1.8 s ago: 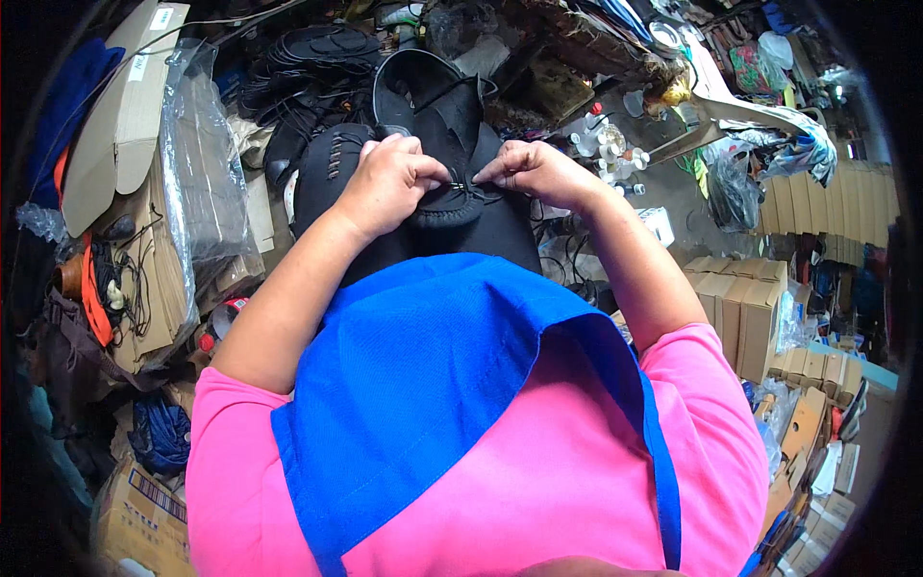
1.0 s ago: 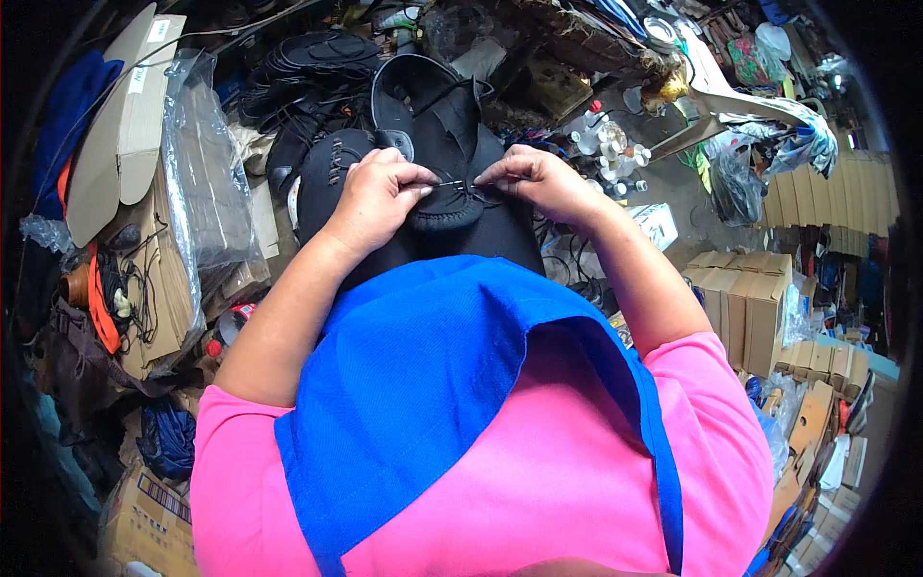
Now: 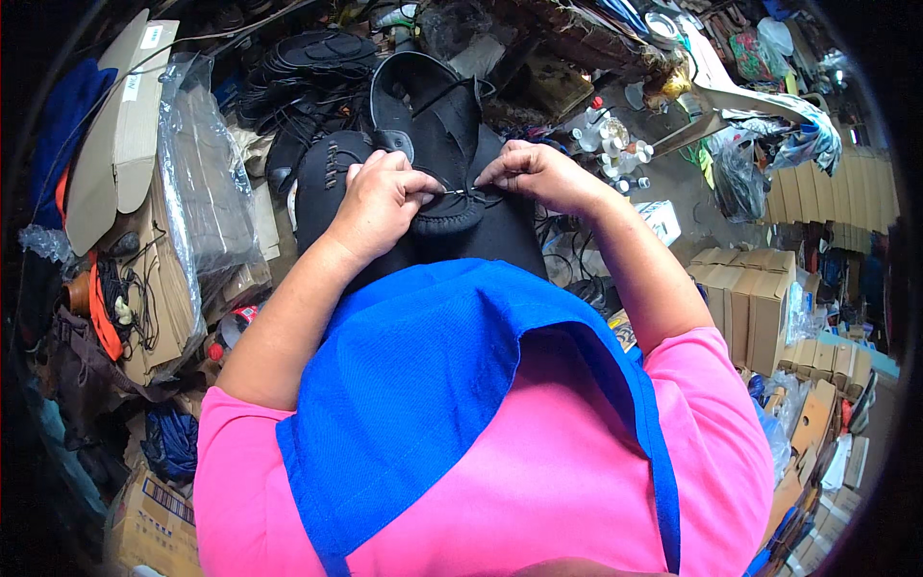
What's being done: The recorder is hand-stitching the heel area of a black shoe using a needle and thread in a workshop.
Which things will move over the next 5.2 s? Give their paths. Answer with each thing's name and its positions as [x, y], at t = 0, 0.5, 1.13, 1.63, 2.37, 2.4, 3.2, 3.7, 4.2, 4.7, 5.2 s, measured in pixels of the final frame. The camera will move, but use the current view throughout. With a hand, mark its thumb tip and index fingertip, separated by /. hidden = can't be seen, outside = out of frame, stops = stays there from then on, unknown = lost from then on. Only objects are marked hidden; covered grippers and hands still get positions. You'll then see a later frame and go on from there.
sewing needle: [454, 192] [457, 190] [456, 187] [451, 190] hidden hidden hidden hidden [546, 128] [510, 144] [473, 161]
sewing needle: [473, 189] [471, 188] [475, 186] [473, 188] hidden hidden hidden hidden [315, 184] hidden hidden
black thread: [470, 198] [467, 195] [467, 192] [466, 194] [467, 200] [466, 199] [488, 183] [470, 179] [447, 175] [434, 180] [476, 174]
left hand: [424, 198]/[435, 190] [433, 190]/[437, 181] [429, 195]/[439, 186] [424, 205]/[431, 188] [446, 196]/[442, 184] [442, 195]/[439, 183] [441, 194]/[442, 185] [426, 196]/[432, 192] [290, 193]/[290, 195] [158, 232]/[166, 226] [449, 162]/[448, 130]
right hand: [496, 188]/[479, 186] [493, 190]/[476, 184] [492, 194]/[479, 180] [494, 200]/[484, 187] [470, 194]/[478, 190] [474, 193]/[482, 190] [520, 164]/[526, 156] [501, 188]/[486, 182] [568, 124]/[561, 129] [653, 134]/[645, 140] [501, 162]/[493, 150]

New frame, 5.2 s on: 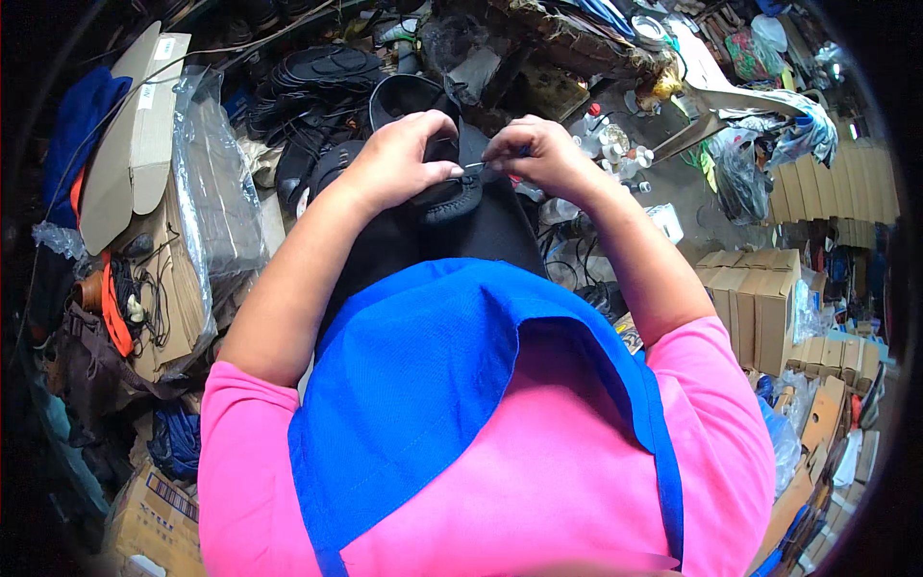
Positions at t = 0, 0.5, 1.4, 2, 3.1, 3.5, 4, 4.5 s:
black shoe: [437, 150] [438, 149] [431, 137] [428, 133] [416, 158] [416, 158] [418, 153] [425, 148]
sewing needle: [473, 166] [479, 179] [467, 186] hidden hidden hidden hidden hidden
black thread: [476, 179] [476, 186] hidden hidden [468, 191] [450, 191] hidden hidden
left hand: [449, 167]/[447, 136] [461, 181]/[464, 152] [444, 193]/[470, 181] [440, 188]/[461, 175] [312, 121]/[321, 171] [262, 155]/[284, 175] [429, 244]/[428, 211] [416, 224]/[415, 206]
right hand: [499, 166]/[491, 155] [501, 176]/[487, 167] [495, 198]/[481, 192] [476, 189]/[474, 188] [511, 195]/[529, 197] [565, 174]/[544, 185] [451, 172]/[464, 131] [450, 183]/[469, 171]

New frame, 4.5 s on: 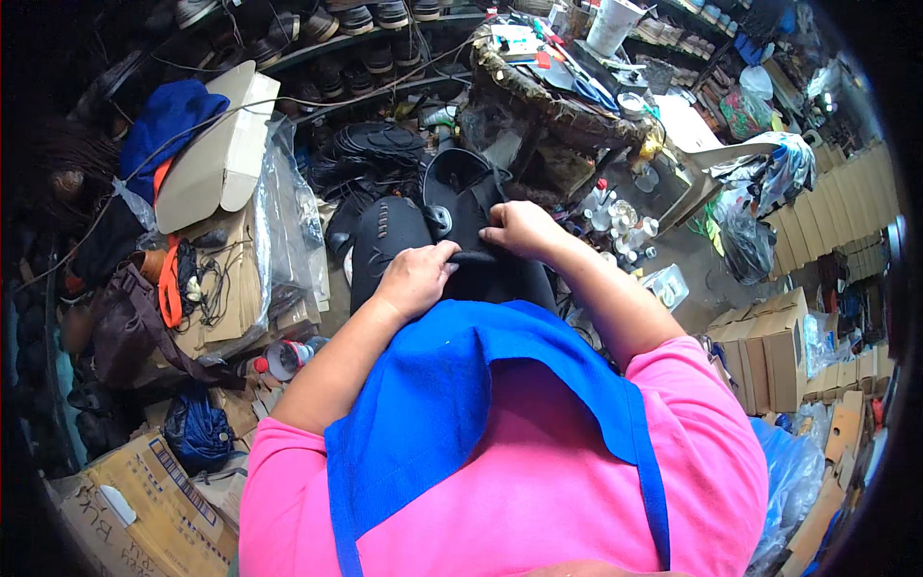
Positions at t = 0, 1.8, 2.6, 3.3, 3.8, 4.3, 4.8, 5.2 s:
black shoe: [464, 205] [471, 208] [472, 222] [479, 229] [477, 231] [478, 231] [476, 231] [475, 212]
black thread: hidden [481, 253] [473, 271] [480, 271] [479, 271] [479, 272] [479, 276] [492, 252]
left hand: [454, 265]/[453, 251] [379, 217]/[396, 228] [486, 230]/[485, 216] [494, 231]/[507, 226] [489, 238]/[504, 228] [490, 241]/[506, 227] [487, 244]/[503, 228] [483, 256]/[474, 242]
right hand: [482, 237]/[497, 230] [531, 230]/[522, 230] [528, 240]/[520, 233] [528, 246]/[521, 238] [528, 250]/[520, 241] [524, 245]/[515, 241] [525, 246]/[516, 240] [515, 251]/[509, 242]

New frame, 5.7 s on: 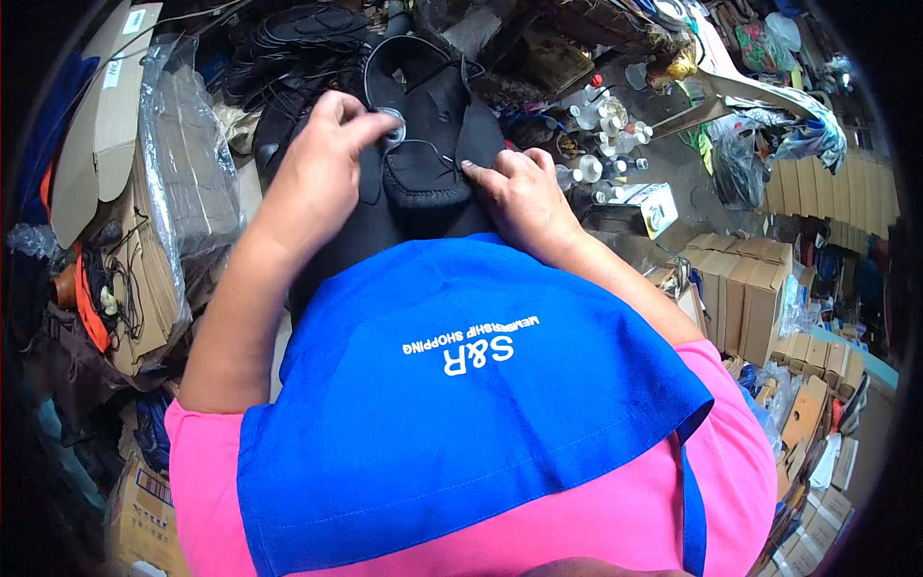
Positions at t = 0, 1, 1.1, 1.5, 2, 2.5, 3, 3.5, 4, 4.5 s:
sewing needle: hidden [440, 147] [442, 158] [426, 171] [442, 166] [445, 165] [447, 164] [461, 160] [474, 156] [487, 153]
black thread: [436, 150] [450, 167] [454, 169] [445, 166] [459, 173] [458, 173] [459, 170] [461, 171] [463, 173] [475, 171]
left hand: [347, 146]/[384, 124] [401, 164]/[416, 149] [402, 165]/[421, 153] [394, 185]/[408, 171] [403, 171]/[424, 161] [409, 173]/[427, 162] [411, 177]/[430, 168] [437, 179]/[431, 166] [433, 168]/[431, 159] [436, 162]/[433, 153]
right hand: [492, 191]/[470, 168] [495, 175]/[473, 162] [491, 168]/[472, 158] [495, 190]/[472, 171] [492, 167]/[472, 161] [492, 169]/[470, 163] [489, 180]/[469, 166] [478, 173]/[464, 157] [473, 170]/[475, 164] [501, 180]/[506, 173]

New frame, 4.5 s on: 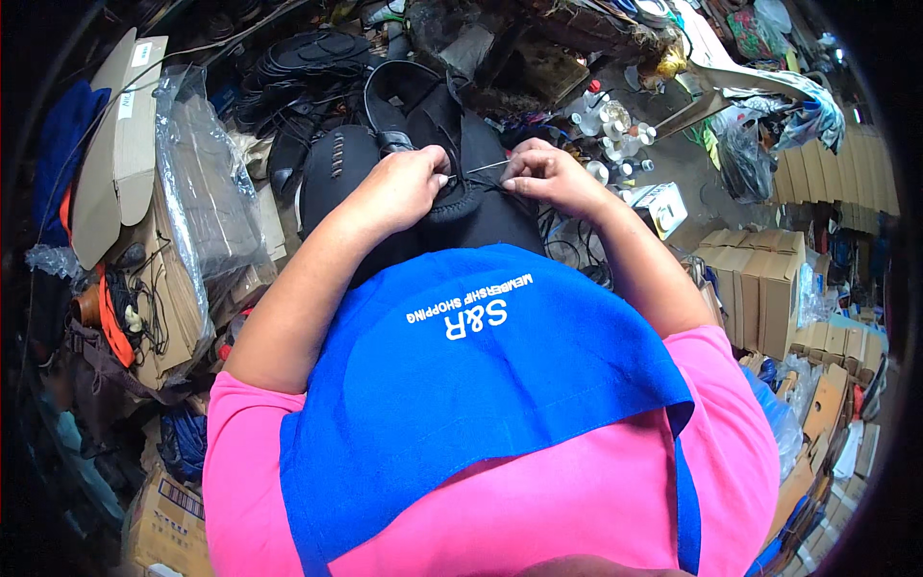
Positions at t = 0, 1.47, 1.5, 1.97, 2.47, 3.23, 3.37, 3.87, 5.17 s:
sewing needle: [490, 166] hidden hidden [530, 75] [506, 115] [474, 172] stops
sewing needle: hidden [361, 202] [336, 204] hidden hidden hidden hidden hidden hidden
black thread: [480, 185] [449, 179] [448, 177] [433, 180] [474, 173] [471, 181] stops
left hand: [442, 178]/[439, 170] [329, 216]/[341, 203] [306, 219]/[317, 206] [245, 178]/[260, 185] [388, 178]/[384, 144] [458, 171]/[459, 160] stops
right hand: [506, 191]/[510, 185] [543, 168]/[529, 161] [553, 168]/[540, 159] [540, 86]/[523, 92] [545, 143]/[536, 131] [487, 176]/[483, 167] [486, 181]/[485, 170] [503, 178]/[488, 169] [502, 173]/[489, 168]

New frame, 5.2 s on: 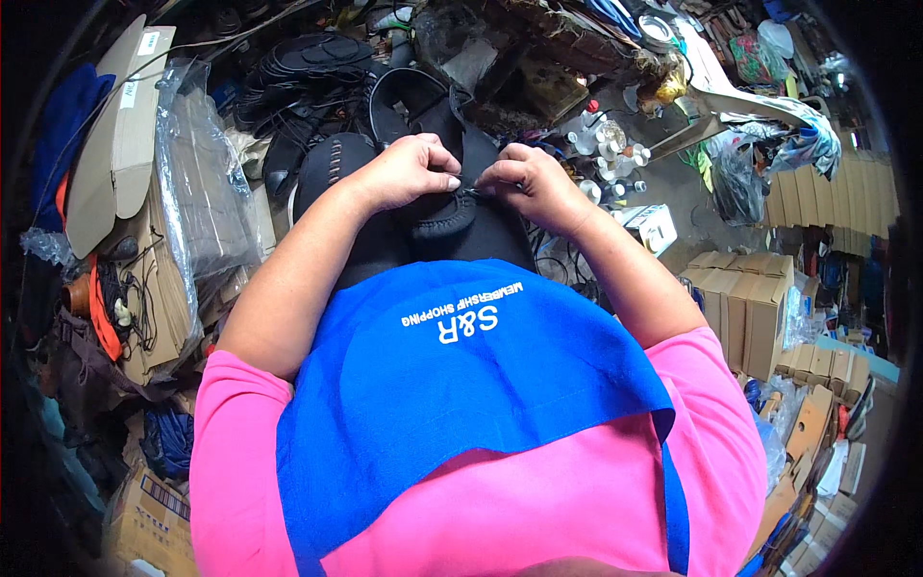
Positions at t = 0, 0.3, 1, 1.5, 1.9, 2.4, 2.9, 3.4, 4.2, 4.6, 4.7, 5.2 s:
black shoe: [428, 147] [430, 146] [429, 143] [424, 146] [425, 149] [409, 163] [409, 163] [410, 167] [415, 150] [417, 151] [416, 150] [417, 159]
black thread: [472, 198] hidden hidden hidden hidden [440, 202] [426, 197] [395, 190] [454, 196] [484, 201] [484, 201] [459, 197]
left hand: [454, 188]/[455, 180] [454, 188]/[455, 179] [442, 193]/[461, 181] [441, 192]/[451, 170] [431, 184]/[431, 153] [319, 227]/[307, 239] [283, 129]/[288, 176] [412, 261]/[409, 215] [444, 179]/[436, 154] [447, 179]/[443, 148] [438, 176]/[439, 150] [439, 173]/[443, 156]
right hand: [497, 191]/[484, 185] [482, 197]/[475, 187] [492, 204]/[472, 195] [474, 194]/[467, 190] [473, 200]/[466, 189] [568, 160]/[549, 164] [522, 224]/[530, 228] [454, 177]/[440, 139] [463, 206]/[483, 193] [520, 214]/[540, 208] [521, 203]/[521, 193] [488, 197]/[474, 184]

